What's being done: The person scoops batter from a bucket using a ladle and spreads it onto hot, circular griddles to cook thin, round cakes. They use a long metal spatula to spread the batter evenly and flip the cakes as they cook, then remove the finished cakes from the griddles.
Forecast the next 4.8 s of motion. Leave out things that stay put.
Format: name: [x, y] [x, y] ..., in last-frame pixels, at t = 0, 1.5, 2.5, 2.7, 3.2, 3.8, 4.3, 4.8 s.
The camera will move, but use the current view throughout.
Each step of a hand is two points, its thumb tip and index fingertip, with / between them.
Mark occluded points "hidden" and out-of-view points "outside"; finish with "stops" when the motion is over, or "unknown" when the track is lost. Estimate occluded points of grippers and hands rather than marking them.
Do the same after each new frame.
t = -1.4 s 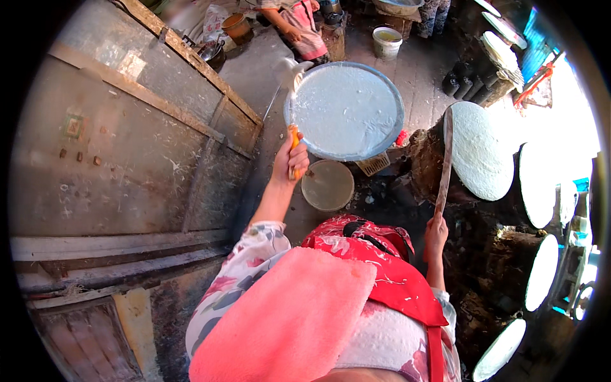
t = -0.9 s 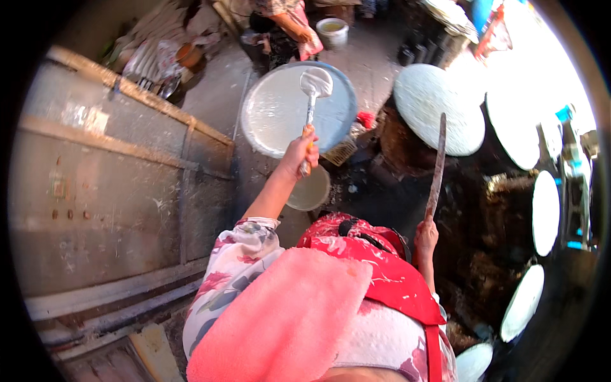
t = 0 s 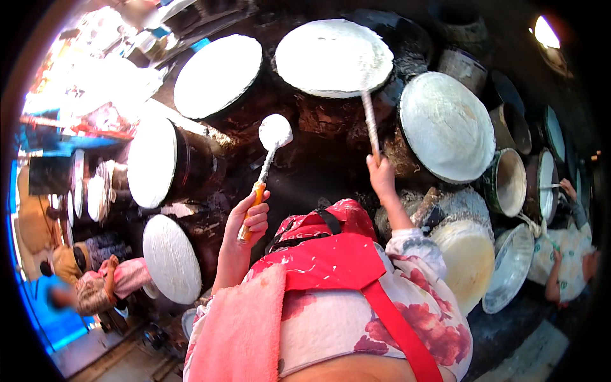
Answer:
metal ladle with orange handle: [264, 172] [275, 147] [305, 143] [298, 147] [301, 145] [305, 143] [338, 90] [440, 107]
long metal spatula: [370, 124] hidden [492, 171] [497, 165] [587, 241] [447, 216] [456, 182] [441, 203]
thin round cake: [334, 57] [522, 258] [464, 285] [464, 285] [464, 285] hidden hidden hidden
thin round cake: [447, 126] [447, 126] [447, 126] [447, 126] [532, 210] [456, 284] stops
left hand: [253, 194]/[267, 194] [256, 157]/[262, 163] [274, 156]/[285, 163] [269, 164]/[280, 170] [276, 155]/[285, 164] [279, 146]/[287, 156] [299, 139]/[300, 133] [423, 118]/[421, 124]
right hand: [369, 156]/[373, 160] [559, 266]/[561, 268] [474, 176]/[469, 183] [473, 170]/[470, 175] [565, 251]/[563, 253] [437, 270]/[440, 270] [417, 213]/[411, 219] [419, 216]/[409, 214]

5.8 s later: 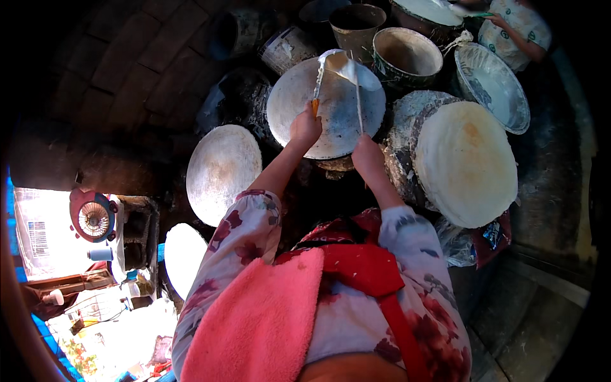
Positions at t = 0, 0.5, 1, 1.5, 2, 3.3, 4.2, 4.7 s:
metal ladle with orange handle: [318, 88] [288, 96] [282, 101] [259, 127] [253, 144] [250, 171] [298, 184] [236, 191]
long metal spatula: [359, 107] [369, 106] [337, 103] [354, 93] [331, 94] [331, 124] [377, 136] [349, 164]
left hand: [319, 119]/[310, 102] [293, 123]/[281, 108] [285, 134]/[274, 120] [266, 157]/[254, 145] [264, 172]/[257, 166] [265, 193]/[265, 200] [292, 221]/[280, 201] [249, 225]/[247, 215]
right hand: [361, 146]/[361, 145] [370, 136]/[373, 136] [351, 136]/[353, 135] [368, 116]/[369, 118] [356, 114]/[358, 116] [372, 122]/[375, 122] [399, 181]/[398, 183] [355, 194]/[352, 204]

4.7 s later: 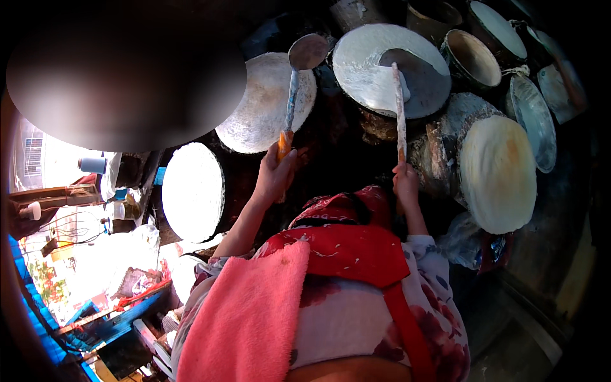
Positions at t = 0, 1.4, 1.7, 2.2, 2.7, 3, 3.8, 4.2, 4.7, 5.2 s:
metal ladle with orange handle: [290, 110] [330, 98] [324, 106] [322, 108] [338, 100] [336, 101] [348, 85] [355, 80] [326, 70] [247, 178]
long metal spatula: [401, 129] [419, 130] [439, 88] [445, 107] [412, 89] [415, 85] [381, 99] [378, 103] [399, 91] [419, 80]
left hand: [294, 151]/[292, 141] [327, 135]/[327, 133] [322, 144]/[323, 140] [319, 141]/[323, 143] [331, 125]/[336, 134] [330, 124]/[333, 134] [350, 108]/[347, 111] [358, 101]/[354, 107] [314, 90]/[334, 87] [252, 207]/[266, 191]
right hand: [399, 160]/[392, 169] [429, 153]/[428, 161] [446, 118]/[446, 124] [440, 140]/[439, 139] [427, 122]/[426, 124] [434, 115]/[433, 117] [380, 133]/[383, 135] [380, 130]/[383, 137] [408, 104]/[409, 108] [425, 109]/[428, 112]

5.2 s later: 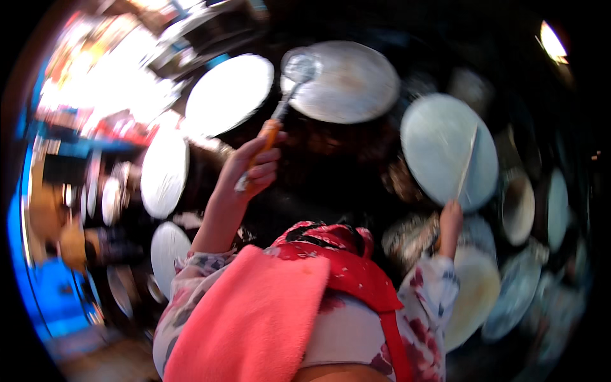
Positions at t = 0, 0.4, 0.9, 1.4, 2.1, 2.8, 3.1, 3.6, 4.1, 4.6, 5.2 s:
metal ladle with orange handle: [278, 115] [163, 241] [209, 358] [227, 341] [218, 354] outside outside outside outside [172, 365] [202, 177]
long metal spatula: [465, 177] [426, 172] [237, 237] [231, 269] [235, 334] [194, 369] [190, 357] [196, 320] [195, 321] [200, 287] [343, 164]
left hand: [261, 137]/[282, 135] [176, 257]/[184, 247] [220, 359]/[224, 356] [238, 343]/[240, 343] [225, 358]/[223, 355] outside outside outside outside [178, 370]/[179, 364] [200, 200]/[211, 192]
right hand: [449, 200]/[448, 205] [425, 188]/[425, 196] [271, 261]/[277, 256] [265, 285]/[275, 282] [241, 332]/[253, 334] [202, 362]/[208, 354] [207, 351]/[216, 343] [217, 320]/[229, 319] [216, 319]/[228, 321] [229, 296]/[239, 298] [345, 192]/[345, 193]

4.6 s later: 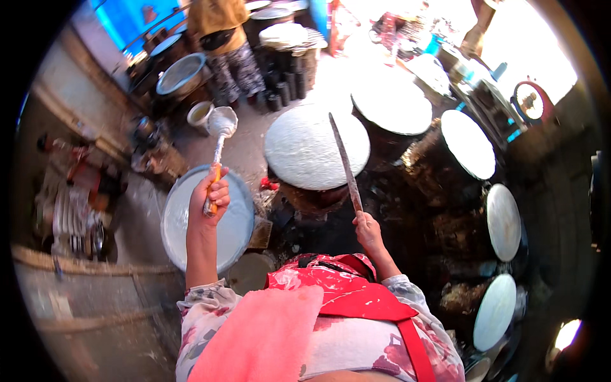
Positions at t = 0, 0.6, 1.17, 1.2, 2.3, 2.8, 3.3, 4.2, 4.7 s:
metal ladle with orange handle: [218, 158] [506, 184] [517, 245] [516, 245] [513, 209] [509, 197] [505, 190] [497, 177] [501, 173]
long metal spatula: [348, 175] [479, 253] [490, 273] [490, 271] [504, 237] [508, 253] [506, 226] [516, 235] [505, 218]
left hand: [212, 170]/[225, 169] [497, 186]/[498, 191] [509, 251]/[509, 245] [507, 251]/[507, 244] [497, 205]/[505, 202] [494, 195]/[502, 190] [491, 189]/[499, 183] [487, 184]/[488, 175] [492, 183]/[490, 179]
right hand: [359, 213]/[356, 222] [466, 264]/[462, 264] [479, 275]/[474, 275] [480, 274]/[474, 274] [490, 243]/[488, 246] [496, 257]/[493, 259] [494, 240]/[491, 242] [508, 251]/[505, 253] [501, 243]/[499, 244]

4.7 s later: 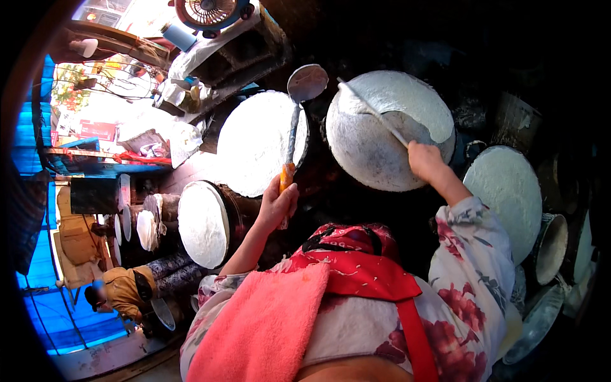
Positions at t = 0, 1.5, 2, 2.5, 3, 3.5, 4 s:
metal ladle with orange handle: [291, 143] [319, 191] [287, 186] [256, 205] [261, 210] [283, 210] [304, 209]
long metal spatula: [382, 119] [400, 178] [347, 183] [342, 194] [376, 201] [399, 199] [424, 185]
left hand: [295, 186]/[294, 173] [315, 236]/[308, 215] [293, 229]/[288, 209] [264, 240]/[264, 225] [264, 238]/[270, 230] [283, 240]/[287, 234] [300, 233]/[307, 227]
right hand: [414, 153]/[415, 153] [426, 211]/[434, 214] [350, 211]/[351, 215] [341, 218]/[344, 220] [374, 226]/[370, 232] [395, 236]/[392, 241] [422, 231]/[420, 235]

